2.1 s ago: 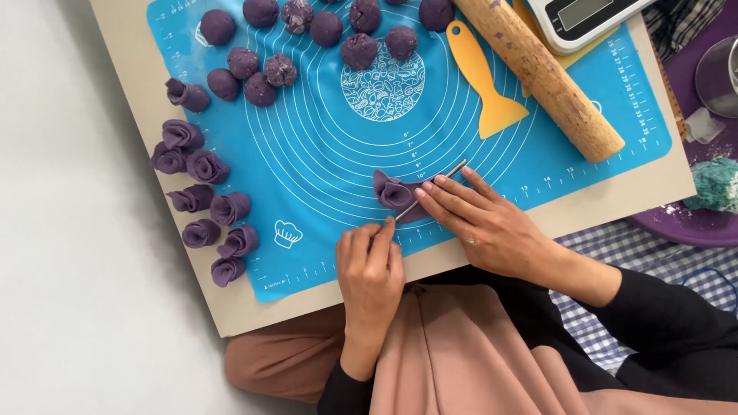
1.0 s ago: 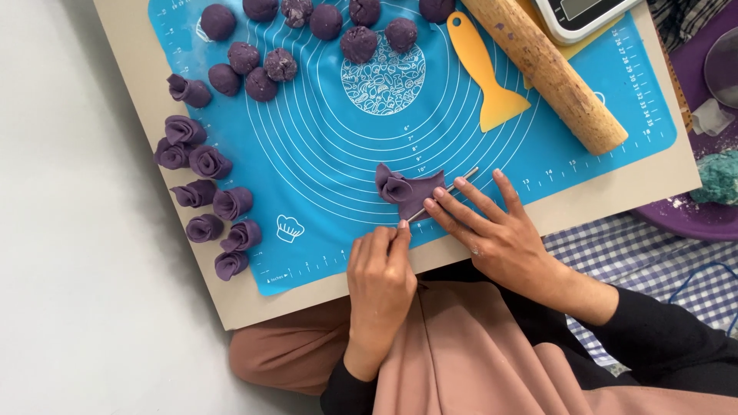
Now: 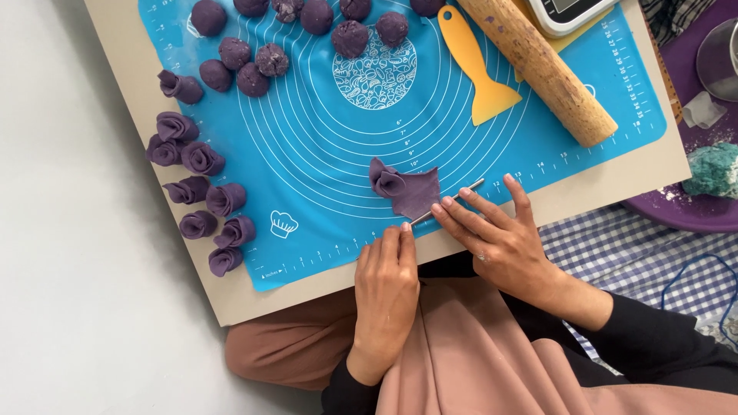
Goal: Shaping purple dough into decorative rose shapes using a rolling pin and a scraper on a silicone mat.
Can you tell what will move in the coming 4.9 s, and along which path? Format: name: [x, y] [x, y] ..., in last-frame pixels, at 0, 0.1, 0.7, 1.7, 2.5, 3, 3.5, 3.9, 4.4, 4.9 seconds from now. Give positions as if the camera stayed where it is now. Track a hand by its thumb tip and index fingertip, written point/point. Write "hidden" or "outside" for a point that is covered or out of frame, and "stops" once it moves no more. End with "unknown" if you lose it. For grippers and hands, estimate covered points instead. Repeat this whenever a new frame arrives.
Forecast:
thin metal rod: [444, 204] [444, 204] [414, 191] [390, 215] [390, 229] [401, 239] [395, 198] [395, 202] [411, 193] [428, 190]
left hand: [405, 250]/[404, 223] [405, 248]/[406, 223] [364, 206]/[379, 195] [374, 247]/[374, 218] [387, 264]/[382, 228] [374, 263]/[374, 253] [402, 237]/[393, 216] [406, 234]/[396, 219] [419, 239]/[406, 211] [437, 239]/[432, 207]
right hand: [473, 226]/[434, 209] [471, 226]/[435, 210] [459, 215]/[430, 184] [440, 236]/[424, 203] [435, 243]/[422, 212] [442, 250]/[424, 217] [436, 193]/[410, 162] [447, 158]/[382, 164] [443, 170]/[394, 163] [458, 168]/[415, 158]

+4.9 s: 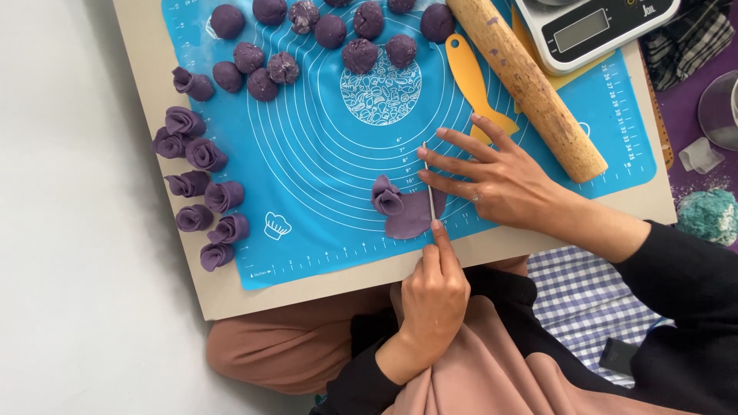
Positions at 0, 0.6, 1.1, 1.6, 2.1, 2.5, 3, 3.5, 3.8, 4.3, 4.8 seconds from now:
thin metal rod: [431, 205] [443, 202] [451, 200] [456, 199] [308, 183] [301, 187] stops
left hand: [436, 254]/[434, 222] [455, 245]/[439, 214] [452, 252]/[448, 214] [452, 240]/[449, 227] [308, 217]/[307, 208] [423, 233]/[407, 218] [411, 223]/[414, 216] [403, 224]/[411, 208] [404, 225]/[415, 201] [397, 225]/[393, 220] [385, 227]/[388, 216]
right hand: [464, 188]/[422, 174] [477, 188]/[439, 170] [477, 191]/[443, 175] [509, 169]/[455, 173] [447, 186]/[449, 179] [431, 187]/[423, 177] [423, 183]/[403, 168] [411, 191]/[383, 168] [421, 189]/[383, 171] [402, 177]/[384, 181] [393, 175]/[378, 185]

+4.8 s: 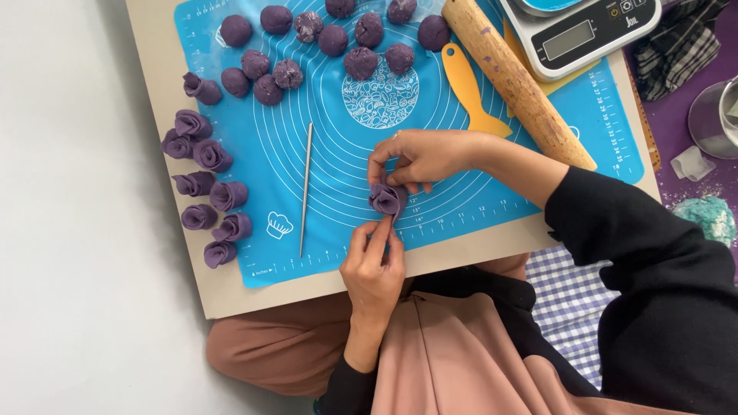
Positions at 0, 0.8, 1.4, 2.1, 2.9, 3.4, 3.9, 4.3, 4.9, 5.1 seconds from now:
left hand: [387, 228]/[390, 218] [391, 230]/[392, 218] [387, 235]/[389, 225] [374, 235]/[378, 225] [365, 204]/[366, 199] [364, 210]/[359, 190] [375, 217]/[384, 210] [376, 215]/[386, 215] [361, 214]/[365, 208] [363, 208]/[366, 210]
right hand: [394, 178]/[380, 187] [385, 183]/[369, 176] [378, 217]/[362, 184] [390, 198]/[360, 175] [383, 198]/[353, 169] [387, 187]/[373, 155] [403, 206]/[369, 162] [410, 204]/[368, 165] [409, 192]/[372, 148] [408, 192]/[370, 151]

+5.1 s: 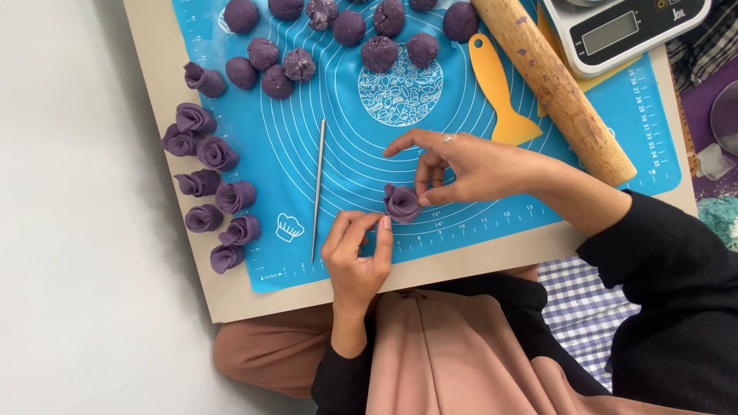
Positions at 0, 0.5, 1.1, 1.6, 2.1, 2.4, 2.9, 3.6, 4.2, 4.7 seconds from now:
yellow plastic scraper with handle: [498, 95] [498, 95] [498, 95] [498, 95] [498, 95] [498, 95] [492, 68] [466, 98] [456, 146] [404, 206]
left hand: [384, 215]/[387, 218] [386, 214]/[388, 217] [384, 213]/[387, 215] [385, 213]/[388, 217] [384, 217]/[387, 220] [380, 217]/[386, 224] [383, 223]/[377, 204] [379, 221]/[381, 206] [380, 219]/[382, 206] [387, 232]/[338, 197]
right hand: [431, 199]/[391, 154] [435, 195]/[392, 155] [428, 188]/[393, 151] [427, 193]/[392, 155] [433, 192]/[394, 157] [433, 185]/[397, 156] [484, 113]/[487, 56] [498, 128]/[483, 78] [472, 155]/[456, 122] [417, 193]/[406, 203]

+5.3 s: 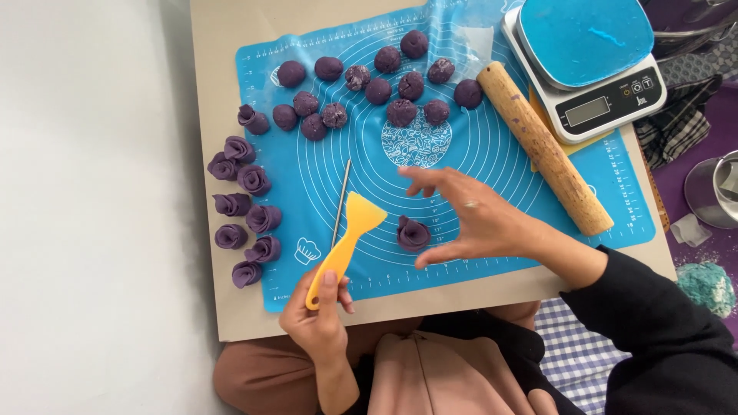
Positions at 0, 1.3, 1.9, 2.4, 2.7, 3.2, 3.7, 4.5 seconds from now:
purple dough rose: [413, 234] [429, 231] [427, 219] [410, 218] [321, 188] [274, 165] [281, 159] [281, 159]
yellow plastic scraper with handle: [344, 248] [406, 253] [404, 247] [397, 254] [394, 248] [392, 249] [396, 248] [405, 237]
purple dough ball: [378, 91] [378, 91] [378, 91] [378, 91] [378, 91] [378, 91] [384, 96] [392, 103]
left hand: [330, 275]/[329, 261] [405, 275]/[387, 249] [414, 259]/[392, 245] [410, 263]/[389, 249] [402, 266]/[386, 249] [400, 268]/[386, 250] [411, 277]/[396, 255] [404, 268]/[399, 253]
right hand: [419, 269]/[403, 174] [437, 260]/[398, 184] [426, 241]/[402, 169] [411, 240]/[380, 166] [334, 207]/[274, 149] [293, 176]/[225, 130] [318, 133]/[299, 115] [391, 93]/[395, 81]

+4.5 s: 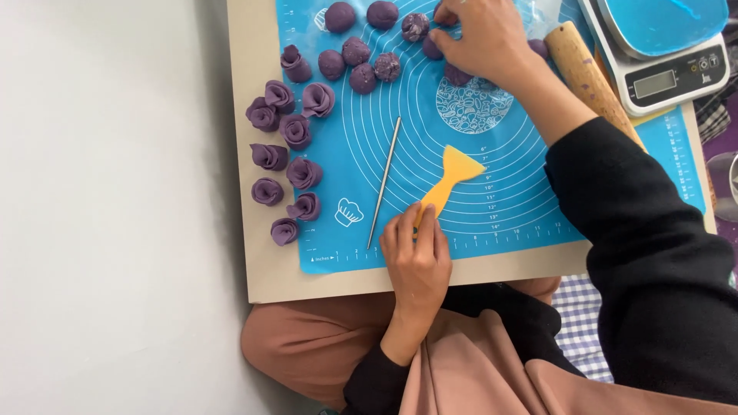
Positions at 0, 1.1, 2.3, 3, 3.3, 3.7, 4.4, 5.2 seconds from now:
yellow plastic scraper with handle: [442, 191] [463, 192] [577, 203] stops
wooden rolling pin: [597, 98] [597, 98] [558, 101] [450, 154] [441, 166] [446, 166] [443, 190] [449, 223]
purple dough ball: [434, 46] [433, 179] stops
left hand: [433, 226]/[432, 208] [403, 219]/[403, 206] [416, 208]/[417, 190] [403, 178]/[439, 134] [439, 189]/[437, 153] [385, 154]/[413, 81] [393, 183]/[373, 128] [419, 233]/[386, 201]
right hand: [435, 33]/[442, 19] [451, 203]/[461, 187] [562, 129]/[564, 80] [503, 101]/[498, 95] [478, 127]/[485, 122] [498, 129]/[475, 69] [471, 150]/[468, 95] [481, 194]/[478, 142]

